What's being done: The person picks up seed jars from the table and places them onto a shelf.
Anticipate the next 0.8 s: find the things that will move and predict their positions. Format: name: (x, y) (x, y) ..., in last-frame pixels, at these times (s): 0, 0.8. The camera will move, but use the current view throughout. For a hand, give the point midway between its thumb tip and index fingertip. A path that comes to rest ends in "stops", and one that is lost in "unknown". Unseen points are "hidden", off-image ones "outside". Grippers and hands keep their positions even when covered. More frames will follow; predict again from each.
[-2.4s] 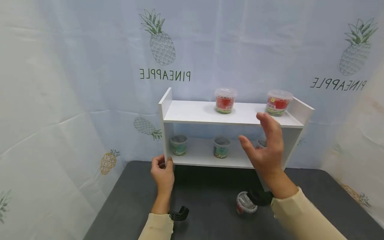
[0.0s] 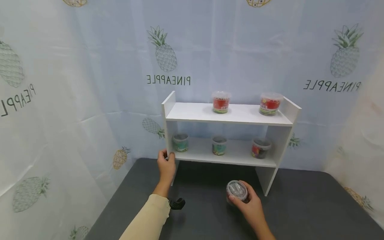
clear plastic jar of dark seeds with red label: (236, 192) (185, 97)
right hand: (235, 189) (184, 92)

